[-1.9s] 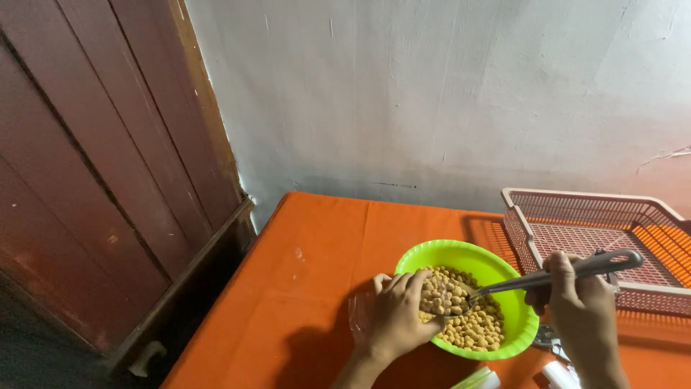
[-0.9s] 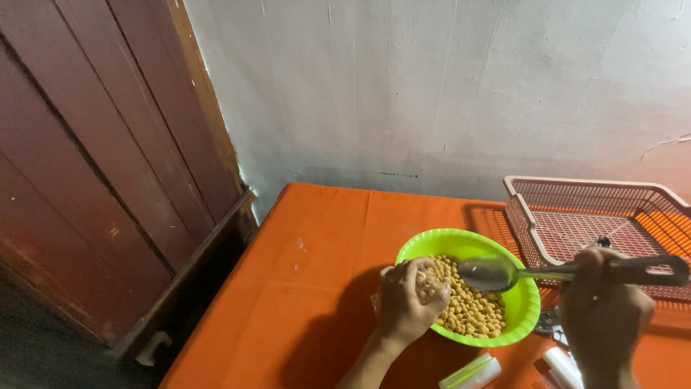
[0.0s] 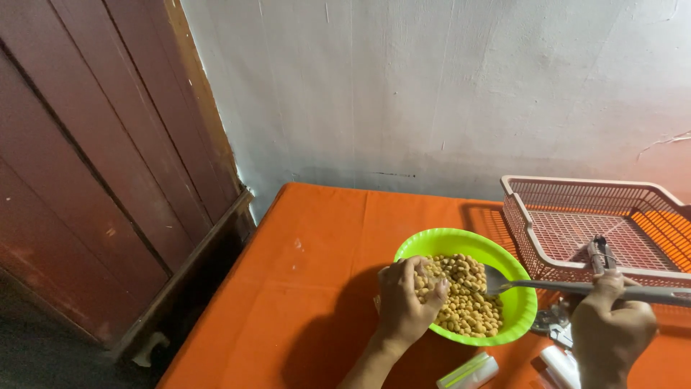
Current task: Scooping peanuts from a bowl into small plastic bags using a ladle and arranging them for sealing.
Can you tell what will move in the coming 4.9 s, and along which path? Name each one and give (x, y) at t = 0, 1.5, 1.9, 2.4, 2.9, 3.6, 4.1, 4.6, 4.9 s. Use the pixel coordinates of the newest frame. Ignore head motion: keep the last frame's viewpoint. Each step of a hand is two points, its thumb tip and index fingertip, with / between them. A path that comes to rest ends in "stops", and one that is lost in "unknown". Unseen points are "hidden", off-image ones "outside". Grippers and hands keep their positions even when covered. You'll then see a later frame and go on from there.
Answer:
metal ladle with grey handle: (567, 287) (536, 251) (523, 238) (538, 241) (542, 273) (562, 296) (573, 268) (533, 238) (518, 226)
left hand: (442, 283)/(427, 267) (459, 310)/(446, 266) (458, 306)/(439, 260) (454, 296)/(433, 254) (445, 282)/(428, 256) (444, 281)/(430, 257) (449, 287)/(434, 260) (464, 300)/(443, 258) (465, 299)/(438, 251)
right hand: (613, 270)/(588, 284) (557, 218)/(539, 256) (540, 205)/(532, 237) (546, 228)/(535, 235) (560, 258)/(555, 259) (596, 276)/(570, 295) (636, 240)/(616, 259) (554, 207)/(540, 228) (528, 201)/(520, 221)

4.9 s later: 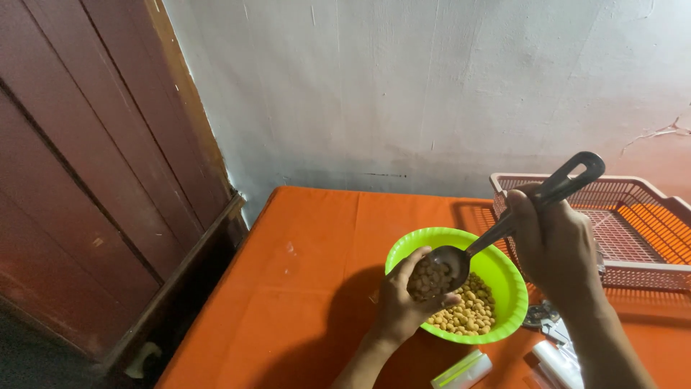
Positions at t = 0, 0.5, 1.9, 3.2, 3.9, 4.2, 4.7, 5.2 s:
metal ladle with grey handle: (507, 225) (574, 263) (536, 319) (532, 300) (521, 305) (528, 307) (568, 303) (571, 295)
small clear plastic bag of peanuts: (422, 284) (410, 280) (416, 313) (409, 325) (413, 324) (406, 336) (401, 329) (397, 324)
left hand: (458, 299)/(430, 251) (438, 282)/(421, 254) (417, 277)/(419, 255) (403, 277)/(416, 282) (419, 321)/(424, 293) (422, 299)/(422, 286) (437, 275)/(429, 255) (439, 265)/(424, 257)
right hand: (517, 199)/(510, 219) (604, 236)/(591, 249) (454, 263)/(448, 255) (553, 294)/(546, 287) (546, 289)/(530, 297) (554, 293)/(540, 298) (620, 291)/(609, 303) (633, 277)/(615, 291)

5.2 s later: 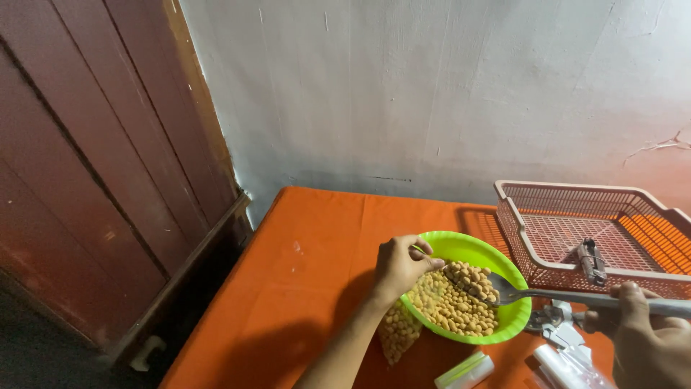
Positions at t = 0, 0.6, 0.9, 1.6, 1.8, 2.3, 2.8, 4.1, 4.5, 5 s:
metal ladle with grey handle: (572, 297) (573, 282) (545, 276) (508, 251) (507, 256) (528, 268) (529, 257) (497, 241) (497, 216) (551, 167)
small clear plastic bag of peanuts: (403, 320) (403, 319) (401, 319) (398, 322) (397, 319) (400, 319) (400, 314) (397, 309) (392, 290) (431, 250)
left hand: (444, 264)/(430, 256) (444, 262)/(430, 256) (450, 266)/(432, 258) (439, 264)/(436, 254) (440, 266)/(431, 251) (416, 267)/(424, 258) (419, 254)/(422, 248) (415, 258)/(419, 250) (423, 239)/(421, 228) (456, 191)/(456, 188)
right hand: (632, 281)/(615, 294) (619, 261)/(602, 272) (578, 252)/(562, 265) (527, 226)/(519, 258) (531, 228)/(518, 256) (561, 243)/(545, 267) (561, 234)/(546, 255) (520, 215)/(515, 219) (512, 185)/(506, 192) (577, 134)/(565, 149)

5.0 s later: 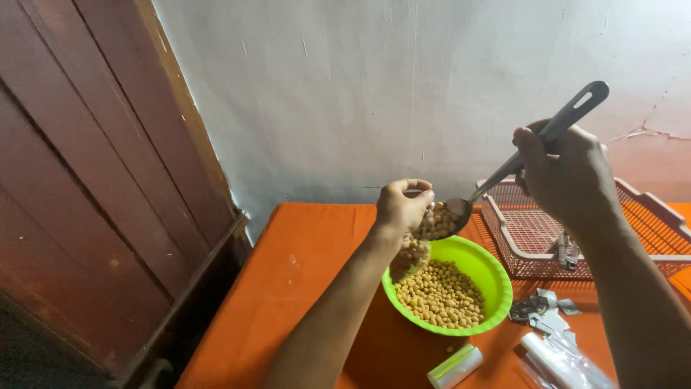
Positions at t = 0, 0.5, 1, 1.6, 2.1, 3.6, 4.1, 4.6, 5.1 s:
metal ladle with grey handle: (510, 165) (453, 210) (460, 225) (547, 283) (517, 292) (508, 316) stops
small clear plastic bag of peanuts: (412, 251) (436, 273) (432, 271) (436, 275) (435, 262) (425, 265) (423, 266) (424, 276) (438, 270)
roll of plastic bags with green stripe: (455, 367) (455, 367) (455, 367) (455, 367) (455, 367) (438, 383) (465, 384) (475, 388) (475, 388)
left hand: (431, 193)/(431, 191) (430, 230)/(423, 228) (421, 239)/(421, 228) (423, 231)/(425, 223) (424, 208)/(424, 203) (415, 209)/(416, 205) (414, 211)/(413, 206) (416, 222)/(415, 218) (417, 226)/(419, 223)
right hand: (521, 134)/(515, 148) (463, 191)/(464, 194) (486, 199)/(485, 200) (587, 260)/(579, 261) (537, 270)/(534, 276) (446, 352)/(450, 354) (477, 354)/(487, 347) (450, 307)/(467, 282) (424, 284)/(430, 269)

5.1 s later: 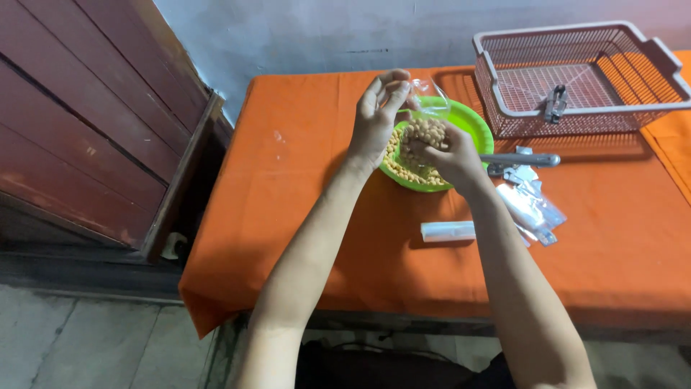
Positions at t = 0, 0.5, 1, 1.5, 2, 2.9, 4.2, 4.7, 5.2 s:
small clear plastic bag of peanuts: (424, 132) (421, 133) (420, 133) (428, 132) (423, 135) (421, 144) (404, 197) stops
left hand: (406, 85)/(408, 81) (432, 165)/(420, 117) (435, 164)/(426, 124) (440, 160)/(431, 130) (436, 155)/(429, 130) (428, 158)/(429, 135) (405, 174)/(404, 162) (394, 177)/(395, 172) (396, 166)/(394, 162)
right hand: (410, 147)/(416, 132) (409, 128)/(408, 119) (428, 102)/(420, 106) (439, 99)/(434, 101) (449, 102)/(455, 94) (435, 133)/(438, 122) (418, 177)/(418, 175) (418, 185)/(421, 188) (424, 180)/(430, 180)

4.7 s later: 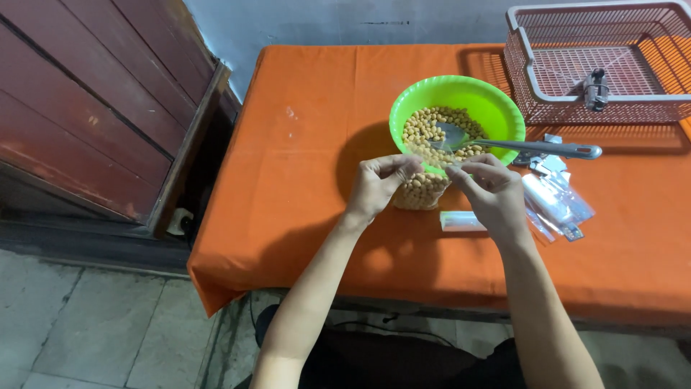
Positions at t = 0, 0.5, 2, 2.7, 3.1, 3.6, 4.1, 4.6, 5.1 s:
small clear plastic bag of peanuts: (423, 184) (427, 182) (421, 191) (422, 193) (421, 196) (423, 202) (422, 205) stops
left hand: (421, 160)/(422, 155) (422, 148)/(420, 144) (406, 167)/(403, 165) (408, 188)/(406, 168) (405, 188)/(406, 183) (410, 187)/(410, 182) (406, 187)/(406, 182) (412, 205)/(416, 192) (416, 191)/(420, 191)
right hand: (448, 170)/(450, 174) (453, 165)/(460, 165) (450, 178)/(449, 175) (446, 190)/(447, 176) (449, 190)/(445, 178) (447, 194)/(444, 182) (447, 197)/(441, 190) (446, 202)/(441, 190) (448, 192)/(443, 190)

